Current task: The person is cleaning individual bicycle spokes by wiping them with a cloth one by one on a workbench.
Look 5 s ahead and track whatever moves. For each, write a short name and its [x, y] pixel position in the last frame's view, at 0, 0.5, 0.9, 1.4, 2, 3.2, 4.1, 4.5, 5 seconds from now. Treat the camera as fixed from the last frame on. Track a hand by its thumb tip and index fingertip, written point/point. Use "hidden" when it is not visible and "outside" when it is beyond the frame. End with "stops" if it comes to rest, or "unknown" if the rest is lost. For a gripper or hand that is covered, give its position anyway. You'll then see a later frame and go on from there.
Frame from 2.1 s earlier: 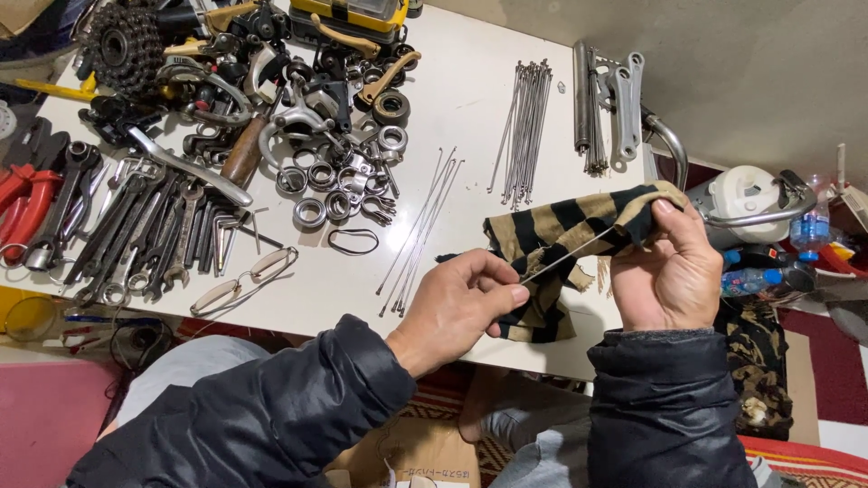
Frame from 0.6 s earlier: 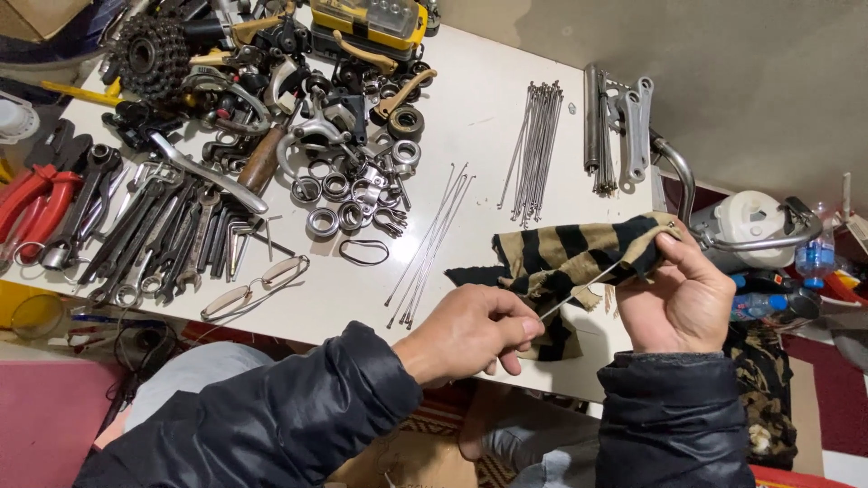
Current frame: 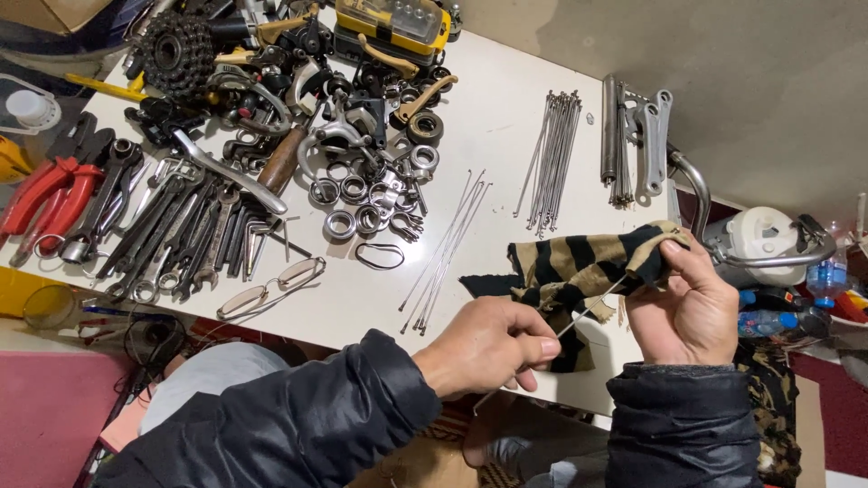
black and tan striped cloth: [580, 274] [549, 275] [534, 265] [565, 282] [596, 277] [586, 278] [587, 280] [579, 268] [602, 257]
silver bicycle spoke: [560, 333] [545, 264] [557, 209] [602, 244] [614, 273] [585, 270] [591, 269] [602, 228] [595, 270]
left hand: [560, 347]/[559, 356] [523, 287]/[530, 288] [514, 266]/[525, 260] [554, 285]/[558, 281] [567, 303]/[567, 301] [565, 303]/[559, 295] [561, 297]/[562, 297] [568, 278]/[566, 281] [564, 309]/[558, 304]
right hand: [663, 249]/[672, 230] [574, 231]/[590, 215] [554, 240]/[561, 227] [600, 250]/[589, 234] [670, 241]/[661, 229] [625, 239]/[617, 230] [654, 238]/[652, 237] [606, 250]/[607, 244] [717, 224]/[722, 224]

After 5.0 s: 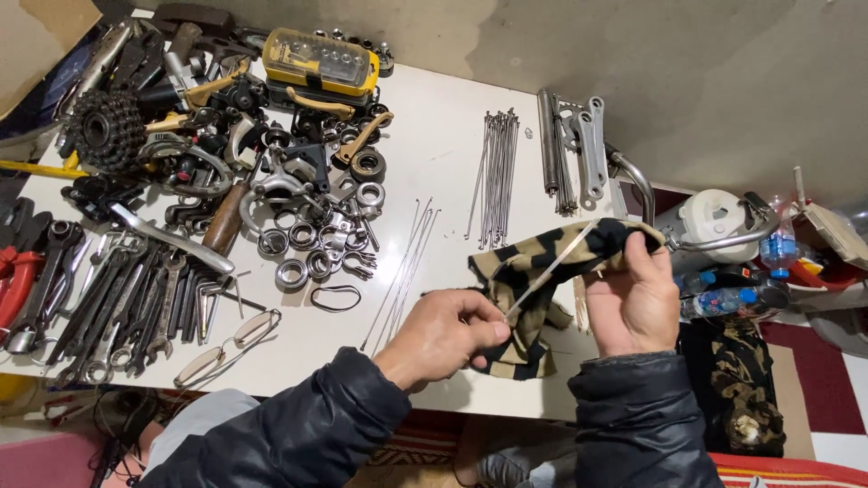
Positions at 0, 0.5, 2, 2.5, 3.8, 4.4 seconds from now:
black and tan striped cloth: [540, 274] [545, 271] [542, 273] [541, 273] [486, 322] [491, 316]
silver bicycle spoke: [532, 289] [545, 332] [547, 348] [552, 357] [540, 364] [561, 222]
left hand: [506, 331]/[503, 325] [528, 369]/[526, 378] [540, 398]/[520, 397] [541, 397]/[546, 404] [472, 272]/[479, 256] [474, 305]/[484, 300]
right hand: [634, 232]/[640, 231] [624, 245]/[633, 224] [627, 247]/[627, 228] [625, 250]/[635, 228] [504, 318]/[507, 299] [505, 280]/[513, 267]

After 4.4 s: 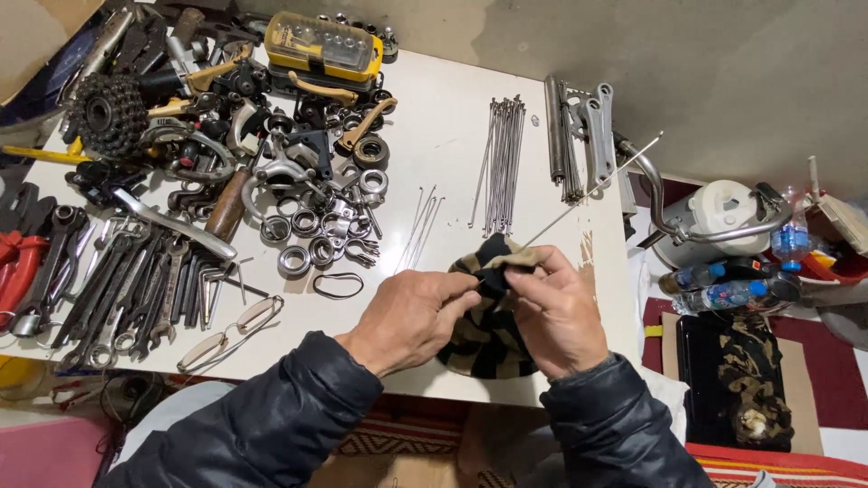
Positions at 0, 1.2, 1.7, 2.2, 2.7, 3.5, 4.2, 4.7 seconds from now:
black and tan striped cloth: [494, 306] [540, 272] [537, 273] [539, 275] [540, 274] [536, 275] [505, 303] [520, 313]
silver bicycle spoke: [567, 211] [549, 295] [553, 298] [556, 301] [558, 302] [548, 300] [502, 240] [486, 245]
left hand: [477, 295]/[487, 291] [475, 375]/[464, 373] [483, 370]/[477, 373] [486, 376]/[472, 376] [490, 384]/[471, 374] [492, 373]/[467, 370] [478, 333]/[472, 331] [478, 324]/[470, 322]
right hand: [509, 271]/[517, 257] [637, 236]/[645, 224] [633, 237]/[627, 217] [641, 239]/[633, 221] [647, 245]/[644, 228] [629, 235]/[641, 228] [494, 312]/[519, 265] [545, 308]/[527, 281]

